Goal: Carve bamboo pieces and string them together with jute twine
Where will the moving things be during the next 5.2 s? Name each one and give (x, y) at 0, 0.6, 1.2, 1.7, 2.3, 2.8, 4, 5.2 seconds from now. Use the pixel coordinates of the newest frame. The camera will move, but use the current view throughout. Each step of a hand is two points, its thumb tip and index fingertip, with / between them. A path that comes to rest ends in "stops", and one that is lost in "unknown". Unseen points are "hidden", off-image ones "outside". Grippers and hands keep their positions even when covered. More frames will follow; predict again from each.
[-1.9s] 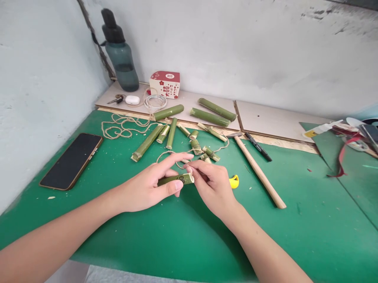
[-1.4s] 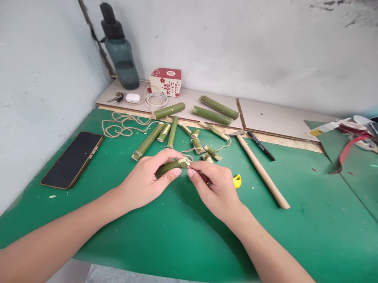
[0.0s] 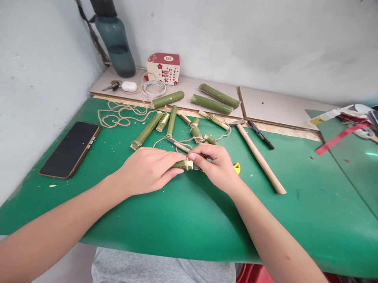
green bamboo tube: (179, 165) (170, 152) (172, 157) (173, 166) (171, 166) (163, 163) (149, 154) (171, 154)
jute twine strand: (188, 160) (186, 150) (181, 156) (183, 164) (187, 158) (184, 141) (165, 184) (192, 155)
left hand: (181, 169)/(184, 160) (176, 154)/(180, 142) (173, 159)/(178, 153) (179, 169)/(177, 163) (182, 168)/(183, 166) (173, 145)/(178, 153) (147, 119)/(157, 128) (180, 160)/(181, 157)
right hand: (188, 154)/(189, 162) (188, 159)/(183, 164) (189, 158)/(185, 163) (182, 160)/(185, 164) (190, 151)/(188, 162) (180, 171)/(178, 148) (162, 195)/(163, 150) (183, 160)/(184, 152)

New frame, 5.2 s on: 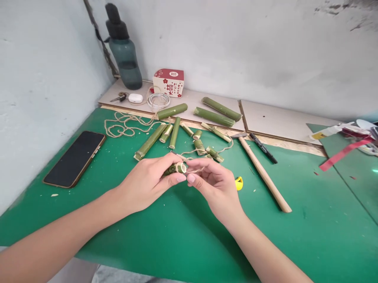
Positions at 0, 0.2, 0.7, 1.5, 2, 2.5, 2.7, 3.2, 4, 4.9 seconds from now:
green bamboo tube: (174, 168) (175, 175) (177, 175) (175, 167) (178, 168) (184, 181) (181, 185) (170, 167) (179, 177) (174, 178)
jute twine strand: (194, 171) (189, 167) (205, 163) (190, 165) (189, 164) (194, 179) (192, 180) (187, 166) (188, 177) (189, 176)
left hand: (182, 175)/(183, 171) (186, 181)/(184, 177) (188, 180)/(185, 177) (179, 172)/(187, 159) (177, 171)/(184, 162) (180, 182)/(181, 179) (182, 188)/(183, 182) (179, 171)/(181, 159) (180, 180)/(182, 176) (185, 183)/(190, 172)
right hand: (185, 176)/(186, 167) (195, 166)/(196, 168) (231, 149)/(229, 156) (189, 172)/(186, 175) (190, 174)/(188, 177) (189, 173)/(187, 176) (188, 172)/(190, 174) (187, 171)/(188, 170) (192, 171)/(185, 174) (192, 173)/(193, 170)

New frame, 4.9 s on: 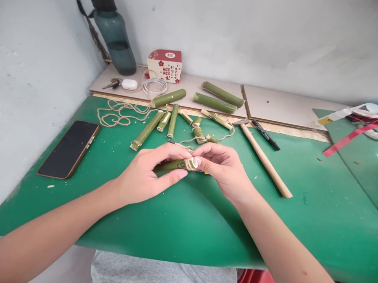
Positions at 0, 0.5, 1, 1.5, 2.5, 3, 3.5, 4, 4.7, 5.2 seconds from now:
green bamboo tube: (172, 165) (162, 180) (162, 182) (169, 184) (167, 163) hidden hidden hidden hidden (166, 160)
jute twine strand: (189, 163) (185, 152) (186, 153) (187, 155) (185, 155) (183, 154) (186, 152) (185, 154) (186, 153) (188, 153)
left hand: (185, 170)/(190, 159) (185, 157)/(181, 152) (188, 159)/(181, 155) (191, 169)/(179, 155) (182, 160)/(183, 160) (179, 156)/(178, 160) (181, 158)/(183, 162) (179, 158)/(178, 163) (182, 158)/(180, 160) (184, 159)/(183, 161)
right hand: (191, 159)/(193, 157) (190, 161)/(188, 162) (194, 158)/(191, 161) (196, 158)/(193, 165) (188, 160)/(188, 166) (187, 157)/(186, 162) (189, 155)/(187, 160) (186, 157)/(187, 161) (189, 157)/(183, 158) (191, 156)/(187, 159)

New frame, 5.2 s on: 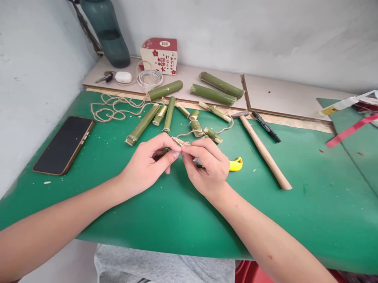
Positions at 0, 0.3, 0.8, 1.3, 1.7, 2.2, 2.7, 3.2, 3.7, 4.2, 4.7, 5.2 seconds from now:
green bamboo tube: (161, 153) (162, 154) (162, 156) (164, 155) (162, 156) (158, 168) (159, 175) (159, 176) (159, 162) (161, 160) (163, 156) hidden
right hand: (186, 149)/(182, 152) (186, 150)/(181, 152) (182, 152)/(182, 154) (181, 152)/(182, 156) (181, 151)/(182, 156) (180, 151)/(184, 149) (182, 152)/(181, 154) (182, 152)/(181, 156) (179, 149)/(184, 153) (180, 149)/(186, 152) (176, 150)/(182, 154) (177, 149)/(178, 151)

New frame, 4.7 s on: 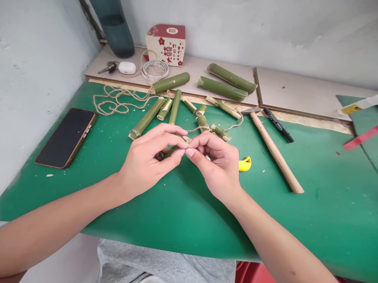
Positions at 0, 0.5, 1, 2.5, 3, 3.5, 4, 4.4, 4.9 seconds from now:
green bamboo tube: (168, 153) hidden hidden (174, 165) (182, 155) (165, 166) (163, 170) stops
jute twine strand: (188, 145) (184, 144) (185, 143) (184, 147) (182, 146) (181, 144) (184, 146) (184, 141) (183, 140)
left hand: (182, 149)/(186, 150) (179, 147)/(180, 147) (185, 152)/(181, 155) (184, 150)/(179, 157) (183, 153)/(179, 148) (181, 150)/(182, 144) (187, 148)/(187, 146) (188, 145)/(184, 137) (182, 139)/(186, 137)
right hand: (183, 148)/(189, 152) (183, 146)/(184, 148) (184, 145)/(185, 145) (186, 151)/(186, 155) (192, 147)/(181, 149) (189, 147)/(185, 148) (193, 144)/(187, 150) (194, 141)/(190, 142) (190, 144)/(188, 140)

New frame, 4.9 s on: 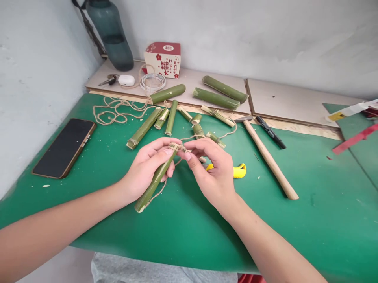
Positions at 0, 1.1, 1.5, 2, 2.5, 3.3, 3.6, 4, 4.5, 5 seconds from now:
green bamboo tube: (157, 179) (161, 163) (161, 163) (158, 162) (161, 169) (158, 167) (160, 166) (165, 166) (170, 165) (168, 167)
jute twine strand: (178, 149) (181, 151) (182, 151) (180, 151) (180, 152) stops
left hand: (177, 148)/(182, 145) (179, 156)/(179, 157) (179, 154)/(177, 155) (179, 154)/(177, 154) (178, 155)/(176, 153) (181, 158)/(182, 156) (179, 157)/(179, 159) (179, 159)/(178, 161) (179, 159)/(176, 164) (178, 158)/(175, 163)
right hand: (185, 153)/(183, 149) (186, 152)/(183, 156) (185, 151)/(184, 156) (181, 155)/(179, 158) (183, 156)/(185, 162) (183, 154)/(184, 160) (182, 154)/(183, 160) (180, 154)/(183, 161) (188, 155)/(189, 163) (189, 153)/(186, 160)

